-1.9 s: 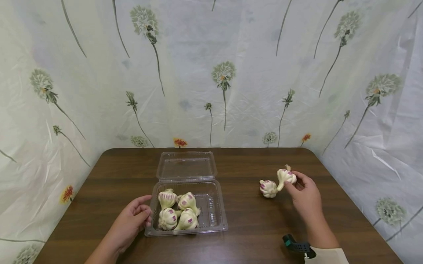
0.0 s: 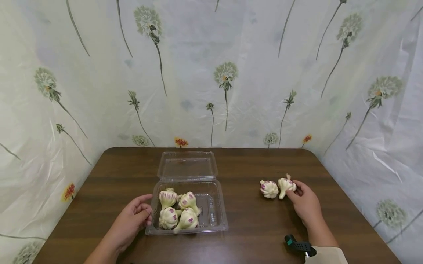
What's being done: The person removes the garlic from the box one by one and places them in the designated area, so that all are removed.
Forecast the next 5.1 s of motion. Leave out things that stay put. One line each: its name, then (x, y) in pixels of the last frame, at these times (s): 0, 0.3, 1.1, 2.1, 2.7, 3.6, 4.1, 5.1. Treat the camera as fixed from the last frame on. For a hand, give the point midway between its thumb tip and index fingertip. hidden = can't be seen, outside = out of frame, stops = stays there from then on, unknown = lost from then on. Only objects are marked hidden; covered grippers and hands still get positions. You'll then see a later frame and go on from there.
right hand: (295, 183) (295, 183) (299, 177) (288, 173) (273, 180) (247, 190) (234, 197) (212, 202)

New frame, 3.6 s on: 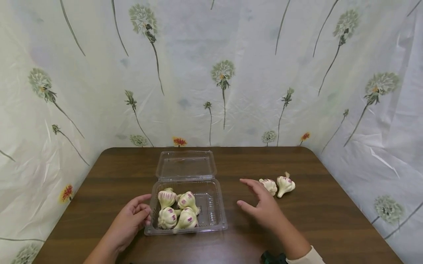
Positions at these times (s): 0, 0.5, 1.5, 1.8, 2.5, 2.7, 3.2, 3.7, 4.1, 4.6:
right hand: (245, 189) (232, 196) (211, 201) (205, 204) (197, 207) (196, 207) (195, 210) stops

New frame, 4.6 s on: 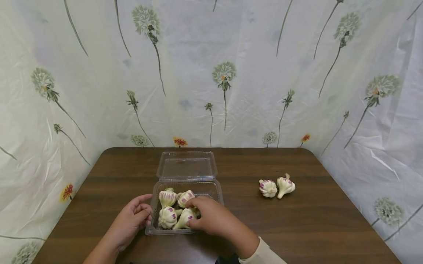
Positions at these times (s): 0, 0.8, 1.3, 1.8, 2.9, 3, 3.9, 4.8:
white garlic bulb with long stem: (186, 218) (187, 218) (187, 217) (187, 215) (190, 210) (190, 209) (197, 200) (213, 191)
right hand: (195, 212) (196, 212) (196, 211) (196, 209) (200, 203) (201, 203) (209, 193) (224, 185)

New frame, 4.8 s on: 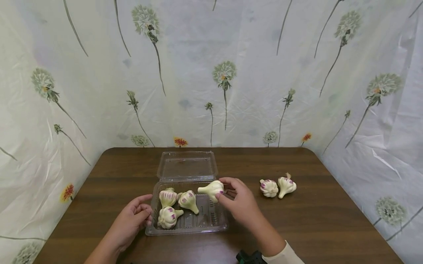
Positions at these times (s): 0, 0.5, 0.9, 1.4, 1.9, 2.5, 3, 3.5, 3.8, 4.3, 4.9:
white garlic bulb with long stem: (213, 191) (222, 186) (227, 184) (235, 182) (247, 180) (261, 178) (274, 176) (286, 177) (291, 176) (299, 178) (308, 180)
right hand: (225, 185) (233, 182) (238, 179) (246, 178) (257, 176) (271, 173) (284, 172) (295, 172) (299, 172) (309, 175) (316, 177)

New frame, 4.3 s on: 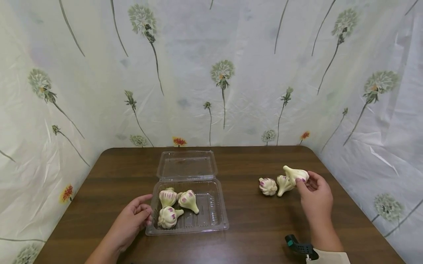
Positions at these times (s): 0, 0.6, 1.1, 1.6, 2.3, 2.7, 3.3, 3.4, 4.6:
white garlic bulb with long stem: (298, 176) (307, 178) (308, 180) (307, 182) (302, 183) stops
right hand: (307, 173) (315, 175) (317, 177) (316, 178) (312, 178) (312, 178) (312, 177) (312, 177) (316, 176)

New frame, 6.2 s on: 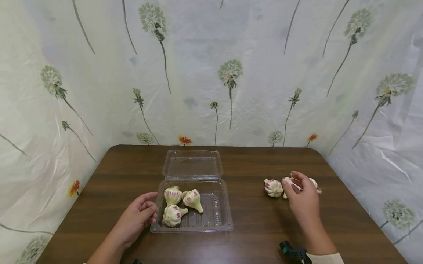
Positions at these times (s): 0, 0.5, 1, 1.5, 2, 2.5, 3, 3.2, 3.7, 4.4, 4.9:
right hand: (292, 173) (280, 176) (272, 178) (260, 182) (246, 184) (235, 187) (221, 193) (216, 196) (204, 200) (193, 203) (189, 204)

